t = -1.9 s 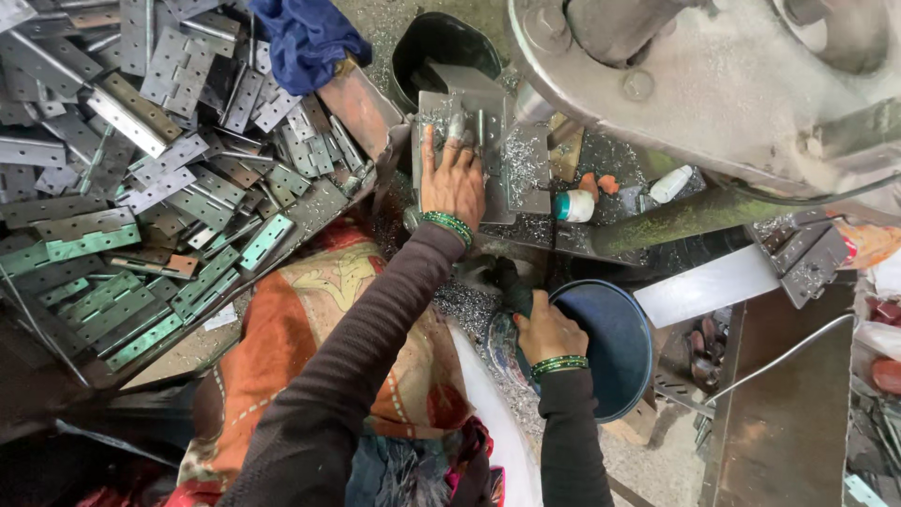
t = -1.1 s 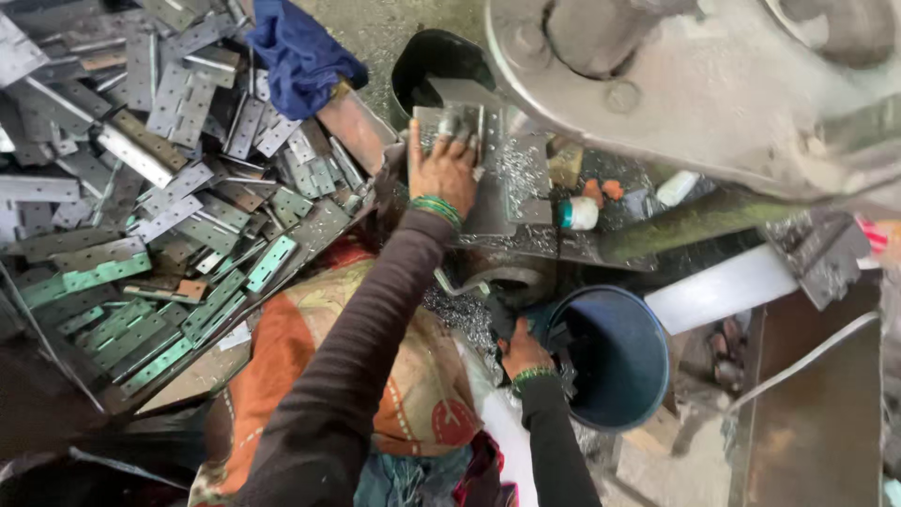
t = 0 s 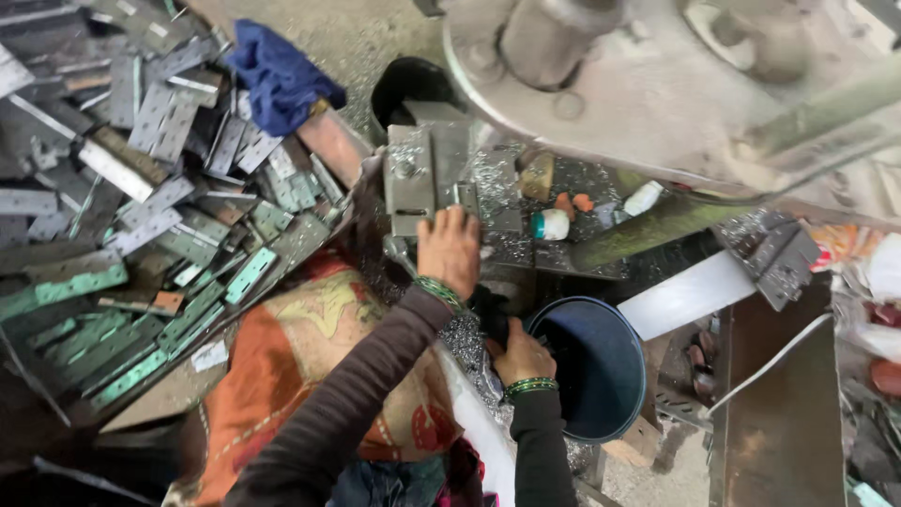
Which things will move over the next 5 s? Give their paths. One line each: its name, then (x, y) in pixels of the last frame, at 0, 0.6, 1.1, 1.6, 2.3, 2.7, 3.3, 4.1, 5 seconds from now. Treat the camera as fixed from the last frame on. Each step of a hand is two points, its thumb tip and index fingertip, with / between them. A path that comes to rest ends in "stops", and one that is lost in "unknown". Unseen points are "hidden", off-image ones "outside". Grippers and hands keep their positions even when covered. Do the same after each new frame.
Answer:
steel butt hinge: (462, 206) (451, 189) (450, 176) (449, 164) (452, 148) (448, 128) (205, 233) hidden hidden
steel butt hinge: (77, 275) (77, 275) (77, 275) (77, 275) (77, 275) (77, 275) (77, 275) (27, 291) (48, 283)
left hand: (470, 244)/(471, 221) (454, 229)/(447, 209) (453, 203)/(447, 178) (450, 205)/(448, 180) (455, 188)/(448, 165) (461, 191)/(460, 155) (252, 252)/(227, 220) (101, 285)/(100, 244) (80, 283)/(80, 276)

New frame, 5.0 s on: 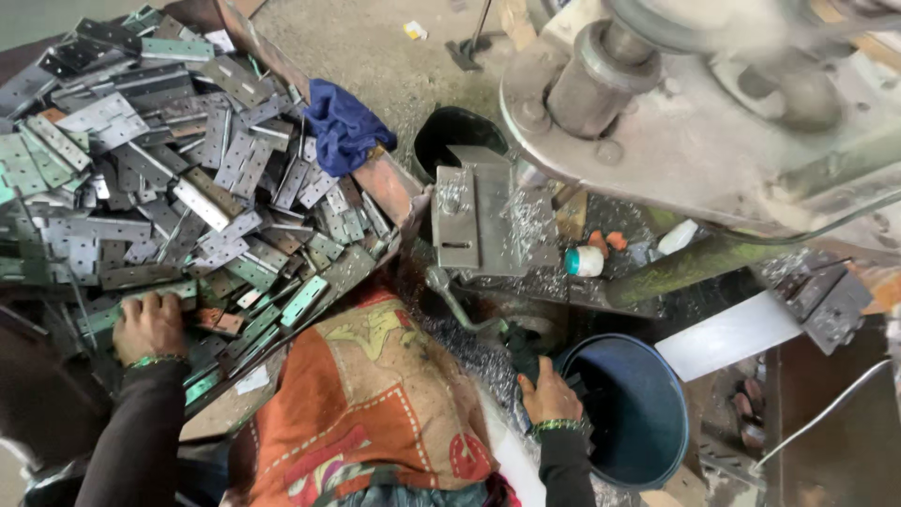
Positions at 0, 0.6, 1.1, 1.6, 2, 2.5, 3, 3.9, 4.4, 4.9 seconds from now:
cloth-wrapped drill press lever: (522, 353) (525, 356) (526, 356) (526, 355) (528, 361) (534, 351) (528, 357) (540, 352) (545, 342) (543, 352)
steel butt hinge: (148, 300) (473, 249) (498, 243) (502, 249) (510, 290) (491, 243) (492, 233) (492, 217) (492, 205) (493, 197)
left hand: (171, 301)/(172, 295) (458, 252)/(448, 225) (507, 283)/(509, 240) (508, 274)/(517, 245) (513, 314)/(519, 283) (495, 276)/(492, 243) (495, 265)/(492, 242) (500, 256)/(496, 231) (500, 240)/(494, 217) (497, 232)/(494, 211)
right hand: (520, 377)/(543, 356) (524, 383)/(543, 365) (523, 382)/(545, 366) (522, 380)/(544, 367) (522, 380)/(545, 361) (528, 372)/(554, 351) (524, 380)/(546, 362) (543, 387)/(563, 368) (552, 377)/(566, 358) (553, 385)/(565, 364)

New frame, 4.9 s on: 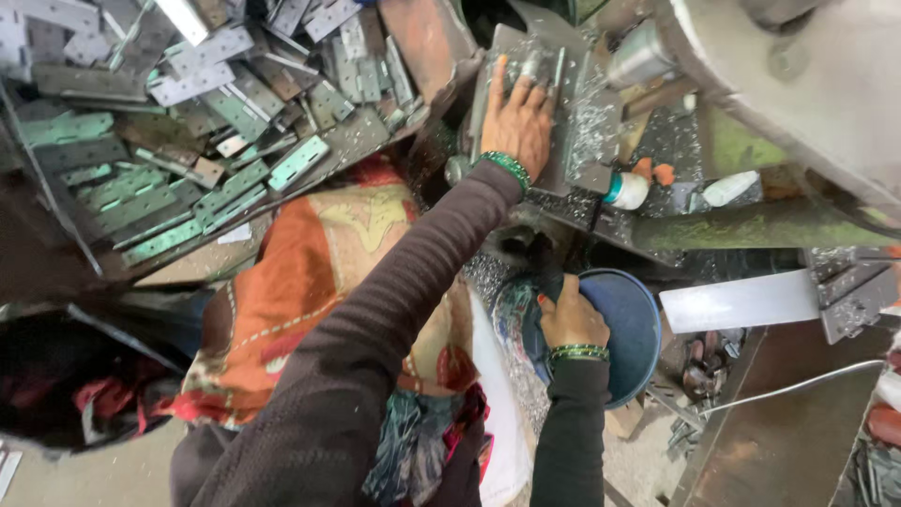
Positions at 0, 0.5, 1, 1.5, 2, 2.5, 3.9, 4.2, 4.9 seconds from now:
cloth-wrapped drill press lever: (546, 270) (539, 272) (538, 269) (540, 277) (531, 271) (546, 265) (527, 276) (535, 271) (533, 271)
steel butt hinge: (553, 79) (555, 80) (548, 198) (531, 144) (546, 126) (544, 130) (547, 100) (555, 76) (515, 78)
left hand: (542, 127)/(545, 97) (549, 129)/(547, 86) (530, 189)/(551, 182) (557, 195)/(566, 163) (542, 157)/(541, 126) (536, 177)/(539, 145) (538, 146)/(538, 115) (546, 121)/(546, 91) (535, 160)/(545, 131)
right hand: (546, 305)/(564, 288) (535, 303)/(559, 288) (530, 295)/(558, 278) (531, 292)/(557, 280) (520, 293)/(551, 281) (539, 300)/(568, 281) (519, 302)/(547, 286) (527, 300)/(553, 283) (530, 297)/(558, 277)

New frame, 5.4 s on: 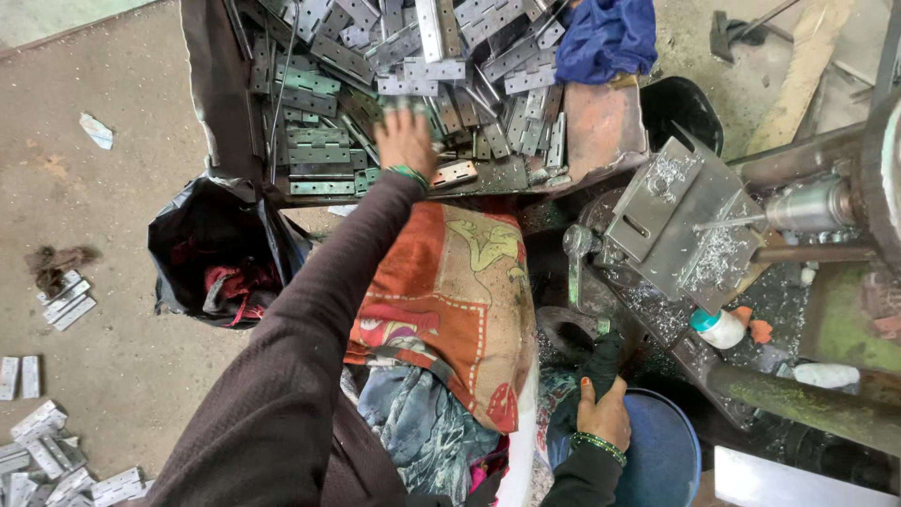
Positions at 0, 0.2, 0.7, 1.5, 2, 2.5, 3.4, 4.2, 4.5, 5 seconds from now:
cloth-wrapped drill press lever: (602, 366) (603, 364) (602, 367) (591, 363) (593, 366) (591, 367) (614, 362) (582, 363) (603, 365) (601, 371)
steel butt hinge: (318, 146) (318, 146) (309, 142) (354, 126) (662, 258) (668, 269) (678, 241) (687, 225) (699, 212) (702, 202)
left hand: (433, 148)/(418, 97) (419, 167)/(411, 137) (341, 132)/(340, 105) (359, 151)/(372, 134) (624, 261)/(657, 270) (638, 301)/(676, 278) (653, 276)/(666, 241) (659, 258)/(667, 240) (670, 254)/(677, 224) (671, 240)/(680, 209)
right hand: (586, 382)/(613, 379) (587, 381)/(619, 375) (585, 382)/(620, 381) (575, 383)/(606, 383) (574, 386)/(604, 383) (572, 386)/(605, 385) (593, 393)/(624, 396) (563, 379)/(595, 375) (585, 397)/(614, 393) (585, 398)/(614, 393)

